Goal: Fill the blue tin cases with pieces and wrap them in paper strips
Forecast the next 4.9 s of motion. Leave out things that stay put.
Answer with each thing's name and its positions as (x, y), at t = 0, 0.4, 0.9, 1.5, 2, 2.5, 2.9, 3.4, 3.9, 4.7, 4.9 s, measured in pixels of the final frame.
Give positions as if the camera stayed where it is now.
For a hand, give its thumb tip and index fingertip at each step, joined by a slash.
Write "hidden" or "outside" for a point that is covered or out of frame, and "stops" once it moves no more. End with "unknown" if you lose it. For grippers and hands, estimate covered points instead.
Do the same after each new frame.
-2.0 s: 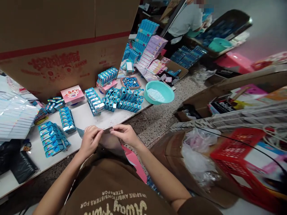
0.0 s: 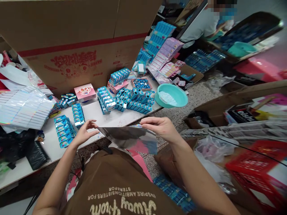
holographic sticker sheet: (128, 138) (121, 130) (105, 134) (104, 139) (108, 133) (124, 144) (113, 139) (123, 144) (119, 139) (120, 138) (117, 140)
left hand: (99, 131)/(98, 125) (102, 124)/(103, 124) (103, 126)/(102, 125) (102, 132)/(104, 129) (93, 126)/(93, 124) (109, 133)/(110, 131) (107, 133)/(108, 134) (109, 133)/(115, 127) (106, 130)/(106, 130) (120, 139)/(120, 135) (115, 140)/(116, 133)
right hand: (141, 126)/(140, 124) (144, 119)/(143, 115) (106, 130)/(105, 122) (106, 130)/(106, 131) (117, 124)/(115, 126) (116, 127)/(114, 131) (120, 131)/(117, 130) (119, 129)/(116, 130) (132, 135)/(131, 134) (132, 136)/(128, 129) (131, 138)/(128, 139)

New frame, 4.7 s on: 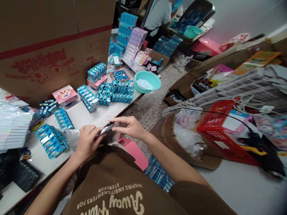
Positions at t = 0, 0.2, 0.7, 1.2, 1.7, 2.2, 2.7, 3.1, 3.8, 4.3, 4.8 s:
holographic sticker sheet: (104, 134) (102, 137) (96, 135) (86, 136) (84, 138) (85, 140) (85, 139) (84, 142) (84, 145) (81, 147) (79, 145)
left hand: (104, 135)/(104, 131) (101, 137)/(100, 130) (78, 137)/(77, 134) (83, 137)/(84, 135) (83, 139)/(84, 134) (82, 138)/(84, 135) (81, 140)/(82, 136) (79, 142)/(80, 139) (78, 142)/(79, 143) (78, 142)/(79, 139) (76, 139)/(77, 137)
right hand: (113, 129)/(109, 123) (114, 131)/(112, 132) (117, 119)/(117, 116) (88, 132)/(88, 132) (87, 135)/(81, 134) (87, 136)/(83, 136) (84, 136)/(85, 136) (84, 138)/(84, 139) (82, 138)/(83, 140) (81, 139)/(81, 138) (79, 136)/(80, 134)

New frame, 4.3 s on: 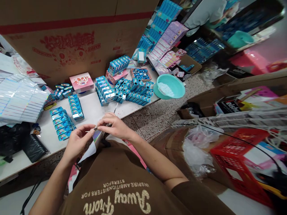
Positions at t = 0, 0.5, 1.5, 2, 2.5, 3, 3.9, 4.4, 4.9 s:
holographic sticker sheet: (96, 137) (96, 135) (95, 140) (93, 140) (98, 135) (101, 133) (94, 131) (105, 121) (122, 111)
left hand: (95, 131)/(94, 128) (94, 128)/(94, 126) (91, 134)/(90, 135) (87, 135)/(86, 139) (93, 131)/(94, 131) (98, 131)/(99, 130) (87, 124)/(87, 126) (85, 119)/(80, 111) (85, 119)/(80, 116)
right hand: (97, 129)/(97, 128) (97, 126)/(99, 124) (95, 130)/(95, 132) (95, 134)/(94, 130) (100, 126)/(98, 122) (103, 128)/(96, 125) (103, 126)/(102, 118) (117, 108)/(117, 111) (157, 96)/(155, 97)

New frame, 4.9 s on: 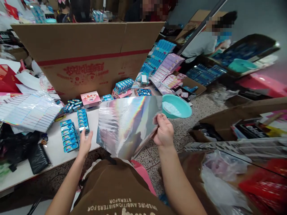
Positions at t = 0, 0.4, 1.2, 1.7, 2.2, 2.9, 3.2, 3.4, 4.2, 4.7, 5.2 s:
holographic sticker sheet: (127, 127) (120, 127) (103, 135) (122, 131) (121, 128) (110, 124) (105, 124) (114, 136) (117, 125) (120, 123) (119, 122)
left hand: (92, 131)/(88, 128) (97, 132)/(95, 126) (88, 126)/(91, 116) (96, 111)/(89, 92) (120, 123)/(123, 109) (110, 130)/(114, 124) (118, 142)/(113, 124) (111, 130)/(103, 118) (107, 125)/(109, 125) (106, 125)/(106, 125) (106, 125)/(106, 124)
right hand: (158, 115)/(157, 115) (152, 124)/(151, 123) (116, 92)/(101, 97) (132, 111)/(127, 113) (126, 116)/(121, 114) (114, 128)/(115, 120) (113, 130)/(110, 125) (119, 124)/(113, 122) (108, 124)/(104, 123) (109, 129)/(104, 127) (108, 130)/(103, 127)

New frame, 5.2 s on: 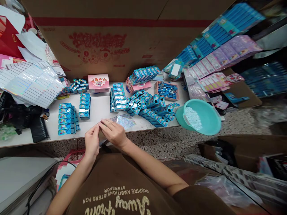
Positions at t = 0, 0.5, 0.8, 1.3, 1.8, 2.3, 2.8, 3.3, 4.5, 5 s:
holographic sticker sheet: (117, 125) (119, 124) (118, 124) (100, 131) (66, 134) (54, 123) stops
narrow holographic sticker strip: hidden hidden hidden hidden (97, 115) (98, 124) (106, 122) (125, 126) stops
row of blue tin cases: (85, 106) (85, 106) (85, 106) (85, 106) (85, 106) (85, 106) (84, 104) (87, 103) (96, 103) (94, 107)
left hand: (100, 125)/(101, 122) (101, 124)/(102, 123) (100, 124)/(101, 122) (91, 118)/(91, 118) (54, 106)/(55, 107) (64, 101)/(66, 101) (85, 104)/(90, 105) (83, 106)/(93, 107) (95, 101)/(94, 92) (92, 97)/(87, 99)
right hand: (102, 129)/(98, 124) (103, 128)/(99, 122) (102, 129)/(99, 123) (104, 124)/(103, 125) (103, 110)/(103, 112) (103, 122)/(105, 124) (112, 122)/(112, 123) (131, 126)/(130, 129) (130, 126)/(128, 128) (133, 124)/(130, 127)

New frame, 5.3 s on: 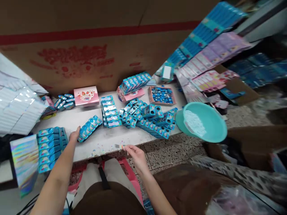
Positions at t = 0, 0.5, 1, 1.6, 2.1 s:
narrow holographic sticker strip: (119, 146) (101, 154) (97, 152) (97, 149) (97, 149)
row of blue tin cases: (87, 129) (94, 134) stops
right hand: (125, 147)/(125, 147) (109, 151)/(110, 152) (101, 149)/(102, 151) (100, 146)/(101, 147) (100, 146)/(102, 147)

